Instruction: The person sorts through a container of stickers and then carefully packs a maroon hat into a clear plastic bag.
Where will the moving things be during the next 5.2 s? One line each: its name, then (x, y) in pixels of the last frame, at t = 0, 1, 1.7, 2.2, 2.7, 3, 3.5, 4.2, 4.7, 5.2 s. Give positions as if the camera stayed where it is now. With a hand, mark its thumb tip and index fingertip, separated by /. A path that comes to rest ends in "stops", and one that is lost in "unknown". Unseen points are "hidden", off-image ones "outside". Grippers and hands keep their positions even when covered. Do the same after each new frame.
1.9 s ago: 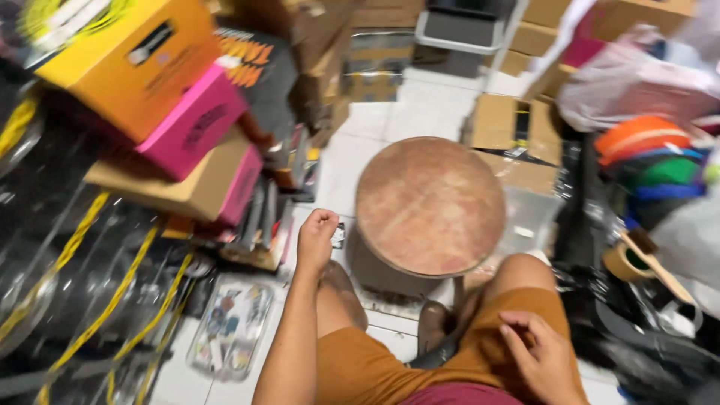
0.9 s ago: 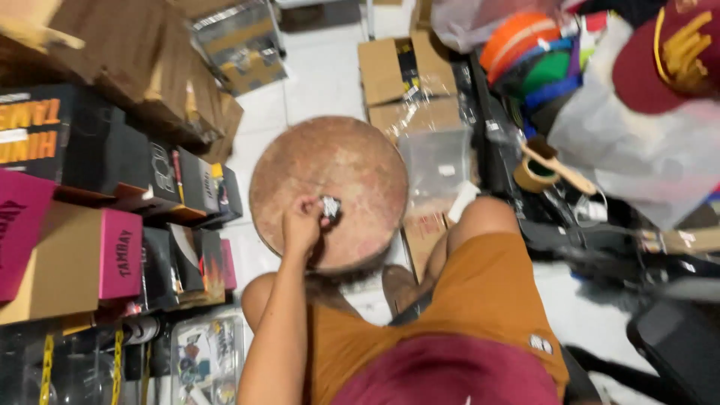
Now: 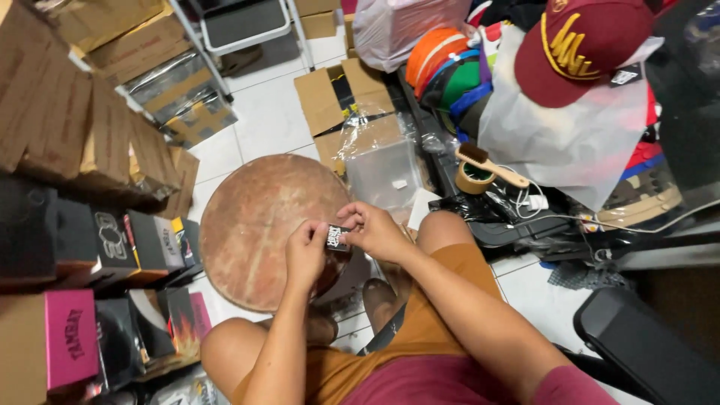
black and white sticker: (336, 237) (317, 225) (296, 232) (279, 204) (252, 217) (235, 226) (202, 242) (217, 239) (202, 169) (237, 184)
maroon cap with gold embroidery: (579, 47) (579, 47) (589, 53) (395, 105) (282, 199) (262, 213) (265, 243) (285, 246) (287, 247) (284, 239)
left hand: (322, 224)/(327, 226) (309, 231)/(307, 232) (294, 241)/(276, 233) (304, 229)/(281, 210) (277, 227)/(262, 221) (280, 258)/(260, 234) (258, 305)/(222, 243) (249, 303)/(232, 255) (244, 309)/(201, 257) (249, 302)/(207, 262)
right hand: (342, 239)/(340, 213) (469, 105)/(472, 105) (567, 85)/(572, 87) (410, 150)/(423, 141) (322, 242)/(307, 240) (290, 274)/(275, 268) (227, 236)/(207, 206) (219, 244)/(215, 227) (208, 170)/(216, 160) (247, 185)/(253, 177)

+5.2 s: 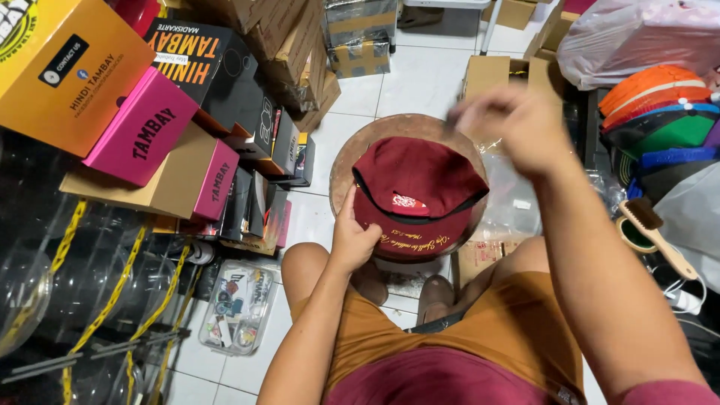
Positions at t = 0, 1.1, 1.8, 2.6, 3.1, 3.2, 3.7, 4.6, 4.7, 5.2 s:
black and white sticker: (452, 121) (437, 156) (392, 176) (392, 174) (411, 166) (411, 174) hidden hidden hidden hidden
maroon cap with gold embroidery: (417, 194) (412, 178) (416, 165) (407, 155) (408, 143) (406, 149) (409, 145) (391, 190) (386, 194) (399, 182)
left hand: (375, 229)/(359, 178) (370, 222)/(351, 168) (362, 207)/(355, 158) (363, 206)/(343, 155) (375, 193)/(322, 152) (370, 165)/(320, 126) (431, 174)/(425, 151) (351, 179)/(361, 161) (349, 181)/(359, 165) (364, 184)/(372, 174)
right hand: (462, 127)/(471, 122) (437, 161)/(445, 150) (401, 175)/(403, 163) (413, 158)/(413, 139) (432, 192)/(438, 170) (431, 196)/(436, 177) (425, 183)/(431, 178) (442, 151)/(422, 144) (449, 146)/(416, 141) (468, 125)/(460, 127)

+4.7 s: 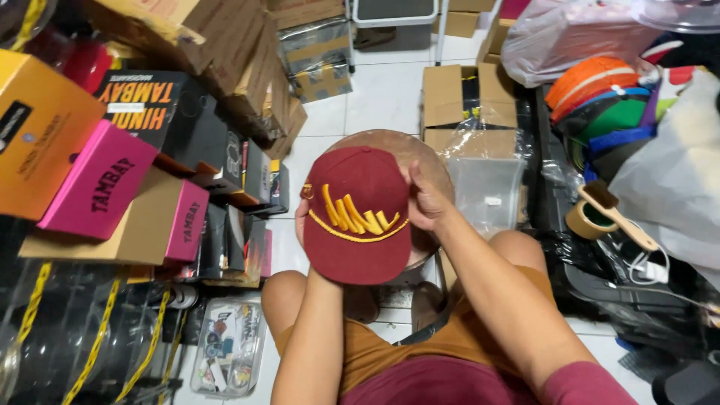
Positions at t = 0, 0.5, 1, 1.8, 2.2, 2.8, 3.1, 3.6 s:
maroon cap with gold embroidery: (357, 214) (369, 199) (355, 194) (354, 193) (354, 187) stops
pack of clear plastic bags: (486, 194) (486, 194) (486, 194) (474, 181) (549, 60) (477, 134) (369, 160) (288, 180)
left hand: (319, 206)/(328, 188) (336, 206)/(343, 195) (328, 199)/(329, 195) (335, 206)/(309, 201) (392, 201)/(371, 187) (400, 162)/(397, 149) (306, 159)/(301, 145) (203, 183)/(196, 167)
right hand: (408, 160)/(378, 159) (425, 137)/(420, 139) (501, 179)/(531, 178) (497, 170)/(505, 171) (591, 73)/(616, 46) outside/(712, 75) (564, 131)/(588, 110) (524, 207)/(509, 193)

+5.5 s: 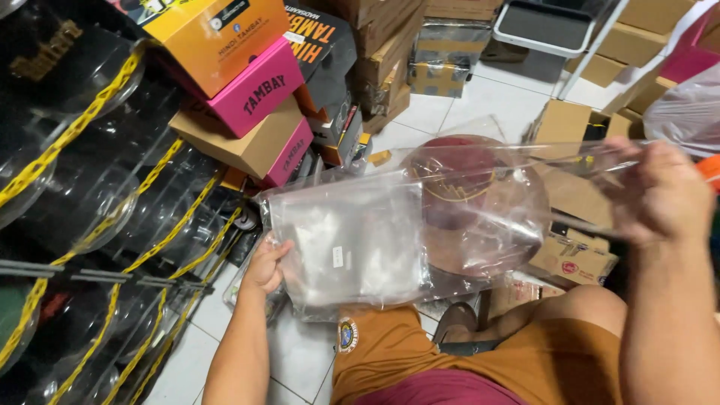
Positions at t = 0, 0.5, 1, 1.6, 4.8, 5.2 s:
pack of clear plastic bags: (349, 242) (359, 239) (374, 246) (373, 243) (402, 245) (406, 259)
single clear plastic bag: (551, 186) (412, 177) (284, 170) (254, 227) (243, 316) (234, 241)
left hand: (290, 243)/(286, 227) (297, 241)/(289, 217) (294, 248)/(315, 235) (313, 247)/(312, 244) (245, 366)/(250, 356) (260, 271)/(260, 258)

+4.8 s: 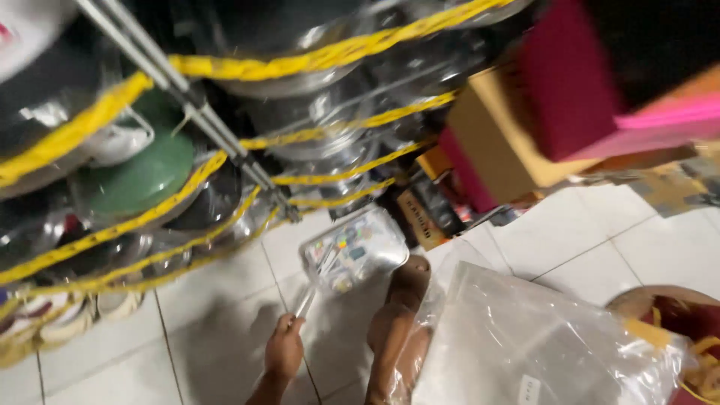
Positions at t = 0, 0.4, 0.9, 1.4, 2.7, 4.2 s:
pack of clear plastic bags: (546, 343) outside outside outside outside outside
single clear plastic bag: (317, 279) (438, 257) outside outside outside outside
left hand: (295, 331)/(303, 324) (445, 311)/(447, 290) (692, 402)/(688, 392) outside outside (716, 389)/outside
right hand: (718, 389)/(687, 367) outside outside outside outside outside

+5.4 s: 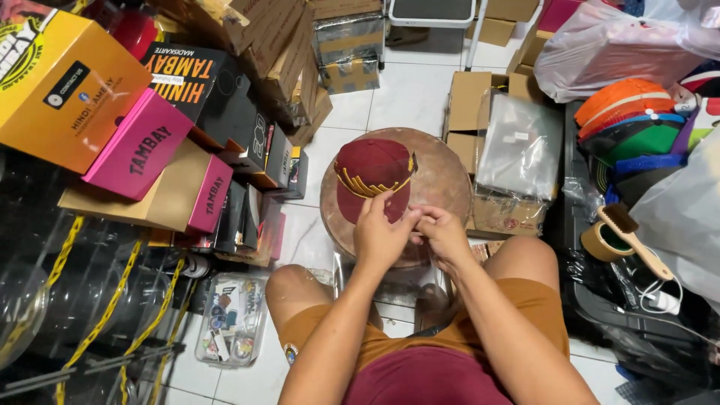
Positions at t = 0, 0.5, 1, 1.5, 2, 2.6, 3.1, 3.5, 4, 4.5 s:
maroon cap with gold embroidery: (372, 178) (372, 178) (372, 178) (370, 177) (499, 296) (503, 286) (503, 223) (467, 238) (458, 231) (440, 240)
single clear plastic bag: (388, 270) (376, 257) (325, 251) (290, 232) (400, 197) (390, 206) (383, 196) (383, 192) (393, 190) (389, 192)
left hand: (416, 215)/(393, 196) (365, 215)/(354, 206) (297, 234)/(292, 212) (268, 228)/(249, 192) (426, 173)/(437, 163) (428, 232)/(434, 197) (422, 217)/(437, 187) (400, 219)/(425, 178) (401, 220)/(437, 204) (407, 250)/(433, 237)
right hand: (411, 218)/(412, 208) (412, 220)/(410, 215) (401, 194)/(425, 171) (379, 161)/(379, 153) (515, 260)/(502, 250) (504, 315)/(568, 309) (530, 253)/(550, 241) (500, 240)/(508, 224) (483, 210)/(490, 200) (465, 222)/(465, 207)

